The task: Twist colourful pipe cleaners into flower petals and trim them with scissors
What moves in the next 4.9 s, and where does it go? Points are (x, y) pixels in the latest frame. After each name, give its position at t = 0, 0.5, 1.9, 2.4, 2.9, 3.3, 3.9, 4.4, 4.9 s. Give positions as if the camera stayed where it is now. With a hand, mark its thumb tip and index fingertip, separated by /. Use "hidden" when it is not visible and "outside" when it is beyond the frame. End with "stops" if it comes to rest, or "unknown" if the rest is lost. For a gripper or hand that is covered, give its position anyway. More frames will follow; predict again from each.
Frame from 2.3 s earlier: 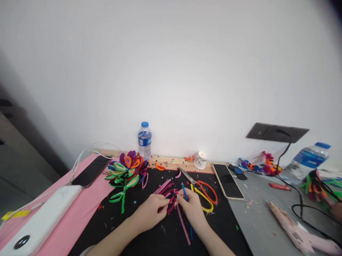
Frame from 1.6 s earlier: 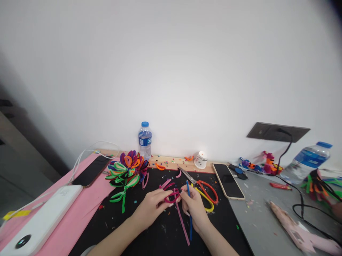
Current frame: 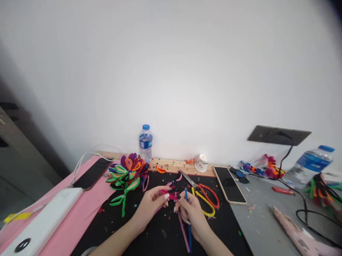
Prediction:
magenta pipe cleaner: (170, 196) (163, 184) (163, 182) (169, 185) (172, 185) hidden hidden hidden hidden
blue pipe cleaner: (189, 217) (185, 211) (185, 201) (183, 202) (182, 200) (179, 199) (173, 189) stops
left hand: (169, 194)/(171, 191) (165, 185)/(165, 194) (166, 181)/(169, 186) (169, 184)/(174, 187) (172, 187)/(175, 178) (176, 193)/(180, 190) (168, 182)/(172, 183) (169, 185)/(173, 178) (169, 186)/(175, 185)
right hand: (180, 195)/(180, 203) (177, 199)/(173, 201) (180, 191)/(175, 197) (178, 192)/(173, 195) (248, 178)/(230, 182) (174, 194)/(172, 200) (176, 193)/(173, 199) (176, 192)/(171, 197) (176, 196)/(170, 194)

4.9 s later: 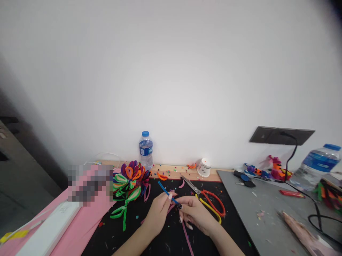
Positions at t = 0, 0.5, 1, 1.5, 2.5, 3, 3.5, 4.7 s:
blue pipe cleaner: (173, 198) (175, 204) (176, 207) (177, 208) (180, 201) (181, 200) (181, 199) (181, 197)
left hand: (171, 195)/(178, 194) (172, 199)/(173, 211) (174, 204)/(173, 217) (173, 216)/(171, 229) (176, 207)/(179, 205) (175, 205)/(178, 210) unknown
right hand: (178, 205)/(173, 203) (183, 197)/(183, 201) (183, 198)/(184, 202) (180, 203)/(182, 205) (186, 193)/(186, 196) (187, 191)/(188, 196) stops

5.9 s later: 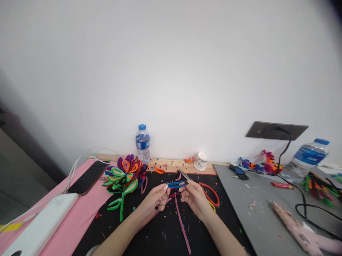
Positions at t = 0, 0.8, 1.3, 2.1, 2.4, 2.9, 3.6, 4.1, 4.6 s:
blue pipe cleaner: (176, 185) (178, 196) (178, 200) (178, 212) (175, 206) (176, 201) (177, 200) (178, 199) (177, 195)
left hand: (168, 186)/(167, 195) (172, 193)/(168, 200) (171, 196)/(166, 202) (175, 207)/(168, 215) (173, 205)/(169, 212) (174, 199)/(172, 207) (173, 198)/(172, 205) (175, 197)/(173, 208) (173, 193)/(172, 203)
right hand: (186, 183)/(183, 186) (178, 193)/(177, 190) (176, 198)/(175, 196) (172, 208)/(174, 209) (172, 203)/(173, 206) (174, 197)/(176, 205) (174, 196)/(176, 204) (176, 196)/(179, 202) (181, 187)/(181, 193)

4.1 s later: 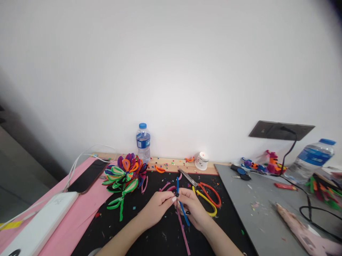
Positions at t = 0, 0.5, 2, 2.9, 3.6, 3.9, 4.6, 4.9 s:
magenta pipe cleaner: hidden hidden hidden (172, 197) (172, 209) (174, 208) (175, 202) (175, 200)
blue pipe cleaner: (179, 200) (178, 195) (178, 190) (173, 186) (173, 190) (171, 188) (167, 189) (166, 188)
left hand: (176, 197)/(173, 209) (174, 193)/(173, 204) (176, 199)/(175, 210) (173, 192)/(177, 195) (175, 195)/(176, 197) (175, 195)/(175, 195) (173, 191)/(172, 197) (171, 190)/(171, 196)
right hand: (176, 196)/(180, 202) (182, 187)/(181, 194) (176, 195)/(182, 206) (180, 189)/(180, 191) (176, 194)/(177, 189) (175, 200)/(174, 191) (174, 198)/(173, 196) (174, 194)/(177, 201)

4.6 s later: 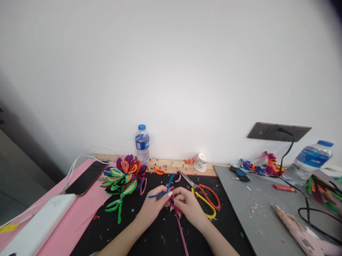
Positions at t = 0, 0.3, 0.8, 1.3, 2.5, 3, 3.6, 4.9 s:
magenta pipe cleaner: (174, 204) (174, 202) (174, 201) (173, 198) (170, 193) (174, 191) (174, 194) (169, 193)
blue pipe cleaner: (166, 191) (165, 190) (164, 191) (162, 188) (159, 184) (164, 185) (163, 193) (167, 200)
left hand: (172, 193)/(171, 199) (170, 192)/(170, 199) (172, 192)/(169, 200) (170, 189)/(169, 190) (164, 186)/(166, 181) (165, 192)/(168, 181) (163, 186)/(165, 187) (168, 188)/(162, 197)
right hand: (173, 200)/(172, 198) (173, 197)/(176, 203) (176, 193)/(181, 203) (179, 190)/(181, 203) (179, 190)/(179, 200) (184, 186)/(182, 196) (182, 187)/(181, 197) (178, 189)/(178, 194)

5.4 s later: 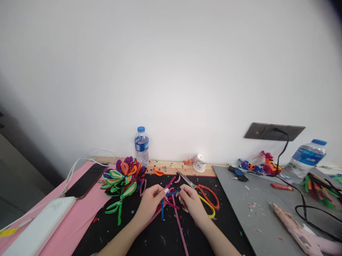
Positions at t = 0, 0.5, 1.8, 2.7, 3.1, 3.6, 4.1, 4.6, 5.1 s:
magenta pipe cleaner: (168, 193) (171, 195) (163, 189) (170, 192) (171, 192) (172, 194) (171, 193) stops
blue pipe cleaner: (167, 197) (171, 199) (166, 190) (174, 191) (174, 191) (175, 196) (175, 193) (175, 192) (173, 188)
left hand: (168, 189)/(163, 198) (173, 195)/(170, 199) (164, 186)/(163, 189) (171, 192)/(169, 195) (170, 193)/(168, 196) (171, 195)/(169, 198) (170, 192)/(168, 196) (170, 192)/(168, 195) (169, 190)/(169, 193)
right hand: (179, 188)/(179, 197) (183, 187)/(183, 194) (176, 202)/(176, 206) (184, 190)/(185, 197) (183, 189)/(183, 195) (183, 189)/(185, 196) (183, 189)/(185, 197) (183, 189)/(185, 198) (177, 192)/(179, 195)

